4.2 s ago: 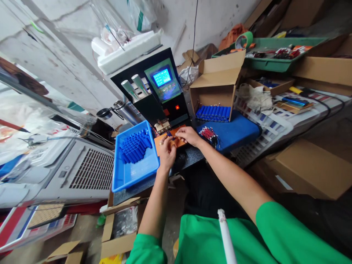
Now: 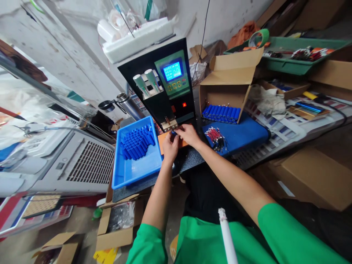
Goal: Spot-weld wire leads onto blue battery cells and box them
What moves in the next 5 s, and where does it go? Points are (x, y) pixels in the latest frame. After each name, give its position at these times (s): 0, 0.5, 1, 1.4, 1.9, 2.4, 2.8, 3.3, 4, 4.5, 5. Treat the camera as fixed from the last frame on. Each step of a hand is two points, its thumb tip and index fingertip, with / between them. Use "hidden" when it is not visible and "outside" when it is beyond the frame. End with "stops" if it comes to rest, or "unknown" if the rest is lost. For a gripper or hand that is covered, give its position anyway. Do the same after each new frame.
blue battery cell: (173, 136) (174, 134) (190, 123) (202, 111) (203, 110) hidden hidden hidden hidden hidden hidden
red and black wire lead: hidden hidden hidden hidden hidden hidden (215, 126) (220, 118) (201, 128) (186, 142) (178, 150)
left hand: (178, 134)/(177, 131) (177, 136)/(178, 132) (179, 135)/(178, 131) (178, 135)/(178, 132) (179, 134)/(178, 132) (179, 134)/(178, 132) (179, 133)/(178, 131) (179, 133)/(178, 131) (185, 138)/(185, 134) (184, 146)/(184, 145) (176, 153)/(177, 154)
right hand: (174, 128)/(176, 131) (179, 133)/(177, 129) (186, 122)/(186, 120) (201, 106)/(201, 104) (201, 108)/(202, 107) (218, 122)/(218, 125) (216, 126)/(216, 127) (220, 116)/(224, 119) (203, 121)/(207, 122) (189, 133)/(189, 134) (177, 150)/(179, 151)

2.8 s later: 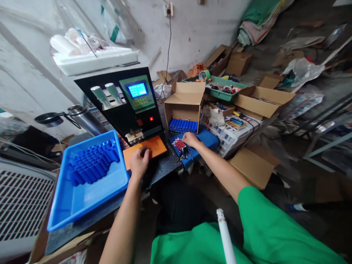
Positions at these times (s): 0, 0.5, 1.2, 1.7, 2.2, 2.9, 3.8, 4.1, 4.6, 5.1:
blue battery cell: hidden hidden hidden hidden hidden (114, 160) (142, 149) stops
red and black wire lead: (182, 140) (185, 133) (166, 142) (154, 156) (146, 166) (147, 155) (151, 147) (149, 147) (145, 146) (144, 146)
left hand: (148, 149)/(148, 147) (148, 149)/(148, 147) (153, 153)/(153, 149) (152, 160)/(152, 160) (144, 169)/(145, 171) (117, 164)/(117, 159) (147, 150)/(145, 151) (148, 151)/(147, 148) stops
right hand: (183, 140)/(183, 141) (185, 131)/(188, 134) (166, 136)/(171, 136) (156, 147)/(157, 149) (145, 166)/(148, 167) (146, 156)/(147, 158) (151, 144)/(154, 148) (149, 143)/(151, 146) (143, 143)/(145, 147) (144, 144)/(144, 146)

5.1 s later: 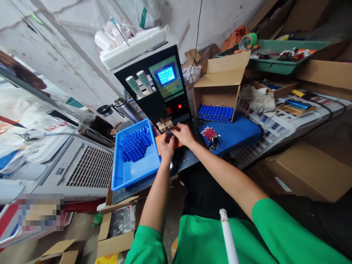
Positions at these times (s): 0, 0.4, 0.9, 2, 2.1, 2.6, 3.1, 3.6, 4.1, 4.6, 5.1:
red and black wire lead: (172, 131) (172, 130) (172, 131) (177, 138) (177, 138) (175, 140) (177, 136) (177, 134) (176, 131) (172, 130) (171, 131)
left hand: (175, 135)/(173, 132) (174, 135)/(173, 131) (174, 135)/(173, 131) (176, 143)/(175, 142) (177, 142)/(176, 143) (177, 139)/(175, 142) (176, 136)/(175, 133) (174, 139)/(170, 136) (173, 135)/(173, 132) stops
right hand: (171, 129)/(172, 131) (171, 129)/(172, 132) (171, 130)/(172, 132) (176, 129)/(180, 134) (176, 129)/(180, 134) (175, 139)/(176, 140) (178, 133)/(180, 135) (179, 129)/(183, 133) (177, 128)/(180, 132) (171, 128)/(173, 131) (169, 129)/(173, 132)

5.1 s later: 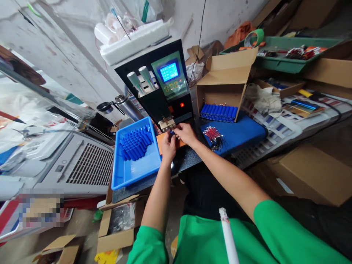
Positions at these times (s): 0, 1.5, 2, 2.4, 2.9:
blue battery cell: (171, 135) (174, 133) (198, 114) (200, 108) (200, 106)
right hand: (171, 128)/(175, 131) (178, 133)/(176, 129) (193, 114)/(192, 110) (198, 105)/(198, 102) (198, 107)/(199, 105)

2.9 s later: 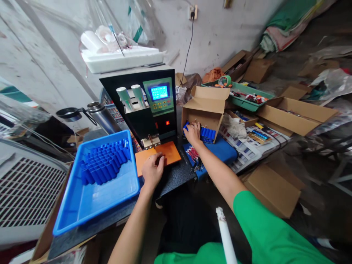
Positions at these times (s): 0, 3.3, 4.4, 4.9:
right hand: (184, 128)/(185, 127) (160, 257)/(160, 250) (157, 244)/(158, 240) (154, 246)/(155, 243)

